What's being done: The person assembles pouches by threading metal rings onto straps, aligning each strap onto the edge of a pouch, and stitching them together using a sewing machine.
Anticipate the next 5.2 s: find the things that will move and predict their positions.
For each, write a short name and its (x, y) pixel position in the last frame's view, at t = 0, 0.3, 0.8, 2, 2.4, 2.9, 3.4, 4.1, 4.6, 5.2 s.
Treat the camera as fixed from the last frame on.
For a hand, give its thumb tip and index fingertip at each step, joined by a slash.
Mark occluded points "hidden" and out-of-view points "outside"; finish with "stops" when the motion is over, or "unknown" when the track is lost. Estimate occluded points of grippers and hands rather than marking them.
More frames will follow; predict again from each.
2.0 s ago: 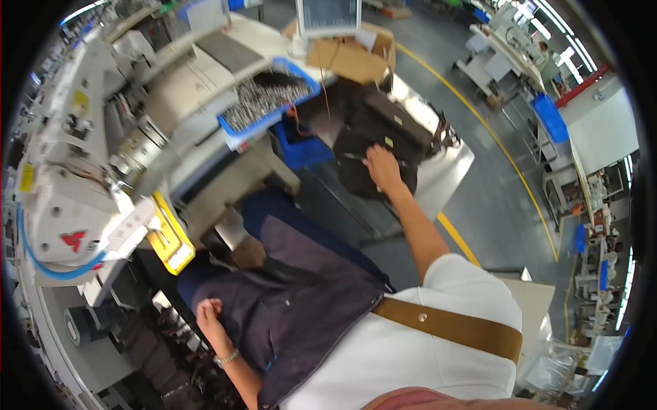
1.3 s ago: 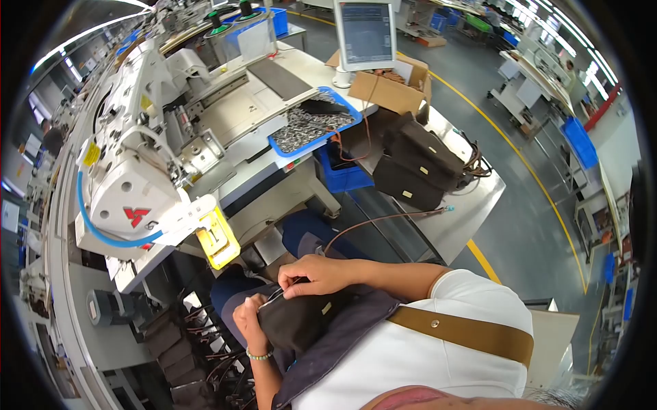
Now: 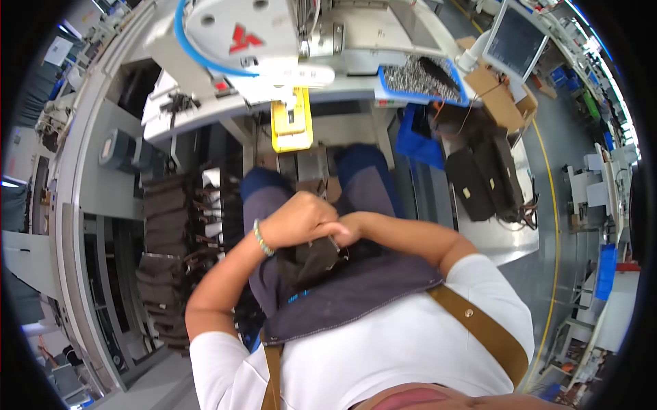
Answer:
dark brown zippered pouch: (308, 260) (297, 269) (317, 238) (319, 210) (323, 220) (334, 231) (323, 237) (316, 236) (311, 230) (291, 206)
short black strap: hidden hidden hidden hidden (427, 70) (350, 163) (338, 160) (333, 166) (337, 118) (288, 112)
small metal ring: hidden hidden hidden hidden hidden (336, 175) (315, 178) (315, 177) (350, 111) hidden
left hand: (347, 236)/(320, 228) (344, 262)/(323, 247) (294, 176)/(281, 197) (282, 161)/(288, 182) (314, 172)/(322, 179) (334, 173)/(334, 182) (308, 173)/(317, 183) (310, 175)/(313, 188) (295, 174)/(301, 183) (307, 172)/(292, 141)
right hand: (323, 254)/(322, 258) (300, 255)/(300, 255) (343, 209)/(335, 214) (413, 86)/(416, 83) (421, 79)/(424, 76) (341, 173)/(339, 175) (354, 152)/(340, 156) (334, 165)/(325, 158) (356, 107)/(350, 101) (288, 84)/(277, 79)

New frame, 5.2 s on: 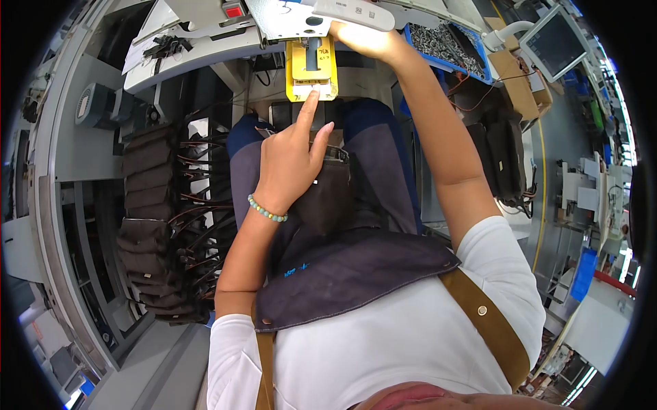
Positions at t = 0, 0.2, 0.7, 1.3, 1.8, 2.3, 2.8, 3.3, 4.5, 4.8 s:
dark brown zippered pouch: (326, 193) (326, 193) (326, 193) (326, 193) (331, 182) (358, 217) (345, 207) (346, 210) (345, 204) (347, 196)
left hand: (327, 129)/(313, 90) (324, 116)/(306, 80) (316, 110)/(306, 76) (313, 123)/(312, 93) (295, 121)/(306, 129) (359, 187)/(369, 194) (324, 179)/(330, 172) (326, 172)/(328, 173) (324, 162)/(321, 168) (310, 150)/(311, 152)
right hand: (317, 22)/(300, 15) (319, 35)/(317, 34) (342, 72)/(331, 57) (344, 99)/(320, 83) (346, 132)/(351, 143) (330, 154)/(353, 163) (352, 165)/(356, 169) (342, 179)/(337, 173) (351, 161)/(351, 166) (354, 146)/(358, 151)

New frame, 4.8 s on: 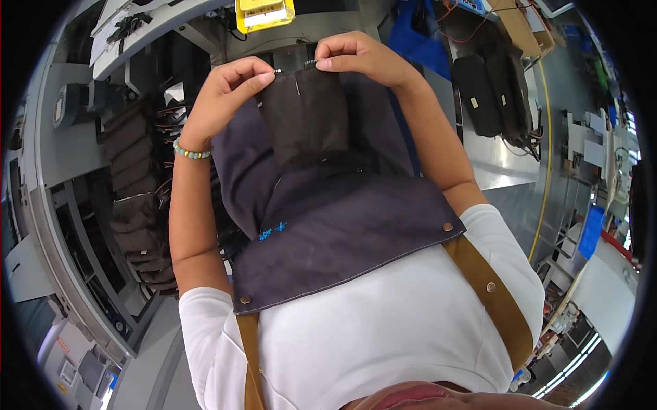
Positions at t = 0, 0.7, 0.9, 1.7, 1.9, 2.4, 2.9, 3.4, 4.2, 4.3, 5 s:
dark brown zippered pouch: (304, 113) (271, 52) (272, 50) (271, 16) (269, 15) (269, 14) (265, 15) stops
left hand: (268, 78)/(271, 81) (241, 24)/(233, 17) (241, 24)/(233, 16) outside outside outside outside (229, 1)/outside outside outside outside
right hand: (320, 66)/(327, 72) (295, 11)/(301, 19) (294, 10)/(297, 21) outside outside outside outside outside outside outside outside

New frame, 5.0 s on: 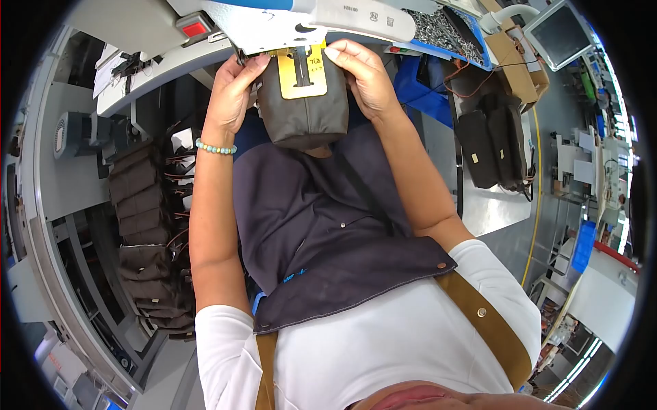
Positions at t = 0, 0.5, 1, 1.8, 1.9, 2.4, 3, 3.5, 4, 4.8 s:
dark brown zippered pouch: (304, 105) (303, 103) (305, 112) (314, 114) (312, 112) (325, 109) (305, 118) (310, 109) (313, 96) (312, 97)
left hand: (262, 57)/(268, 45) (263, 56)/(265, 45) (274, 117)/(284, 109) (290, 113)/(256, 101) (276, 103)/(246, 99) (258, 122)/(235, 121) (334, 185)/(333, 170) (315, 155)/(312, 145) (339, 117)/(320, 70) (330, 130)/(323, 92)
right hand: (332, 52)/(322, 54) (333, 53)/(320, 53) (322, 90)/(308, 93) (418, 79)/(360, 61) (411, 81)/(357, 64) (356, 169)/(334, 145) unknown

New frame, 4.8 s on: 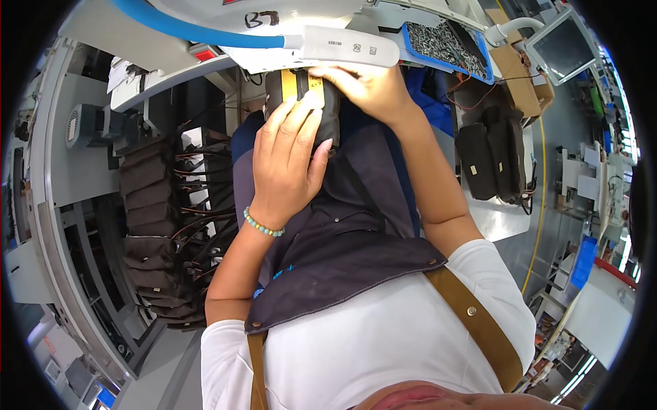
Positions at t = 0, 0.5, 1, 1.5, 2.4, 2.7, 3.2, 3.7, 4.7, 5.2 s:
dark brown zippered pouch: (308, 113) (306, 114) (305, 119) (308, 117) (302, 113) (310, 113) (311, 111) (312, 112) (307, 117) (296, 109)
left hand: (325, 142)/(318, 108) (323, 138)/(312, 101) (294, 129)/(280, 98) (320, 123)/(311, 92) (321, 119)/(311, 91) (321, 121)/(312, 90) (322, 122)/(315, 90) (322, 120)/(313, 92) (320, 125)/(312, 99) (257, 109)/(252, 99)
right hand: (322, 71)/(317, 59) (321, 77)/(319, 69) (294, 54)/(287, 54) (303, 68)/(305, 69) (309, 69)/(309, 61) (316, 75)/(308, 65) (317, 78)/(307, 65) (314, 75)/(309, 65) (313, 71)/(306, 62) (308, 47)/(303, 36)

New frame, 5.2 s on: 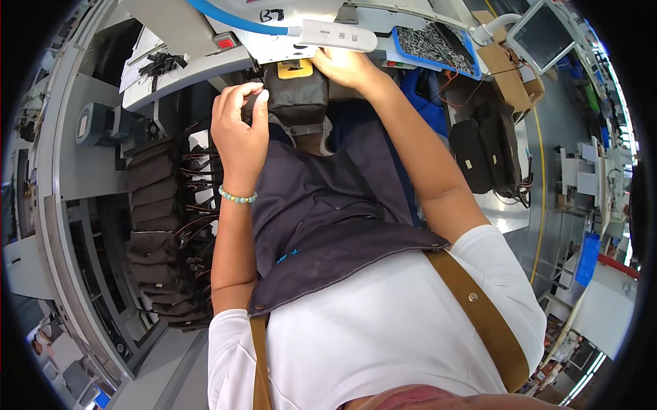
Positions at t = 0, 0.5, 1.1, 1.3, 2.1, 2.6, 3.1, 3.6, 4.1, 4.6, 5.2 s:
dark brown zippered pouch: (297, 94) (298, 94) (309, 103) (304, 104) (301, 103) (299, 99) (305, 89) (303, 91) (306, 111) (311, 140) (318, 172)
short black strap: hidden hidden hidden hidden hidden hidden hidden hidden hidden (303, 113) (308, 152)
left hand: (264, 94)/(260, 87) (282, 89)/(274, 78) (311, 85)/(301, 78) (317, 104)/(305, 92) (315, 118)/(310, 98) (314, 115)/(312, 94) (316, 99)/(316, 75) (267, 76)/(264, 67) (273, 65)/(280, 69) (278, 99)/(269, 114) (307, 145)/(295, 129)
right hand: (307, 46)/(303, 38) outside (424, 26)/(397, 23) (341, 51)/(327, 52) (326, 75)/(300, 64) (323, 71)/(301, 61) (328, 56)/(326, 60) (325, 50)/(320, 42) (323, 65)/(318, 76) (328, 98)/(333, 110) (440, 46)/(440, 43)

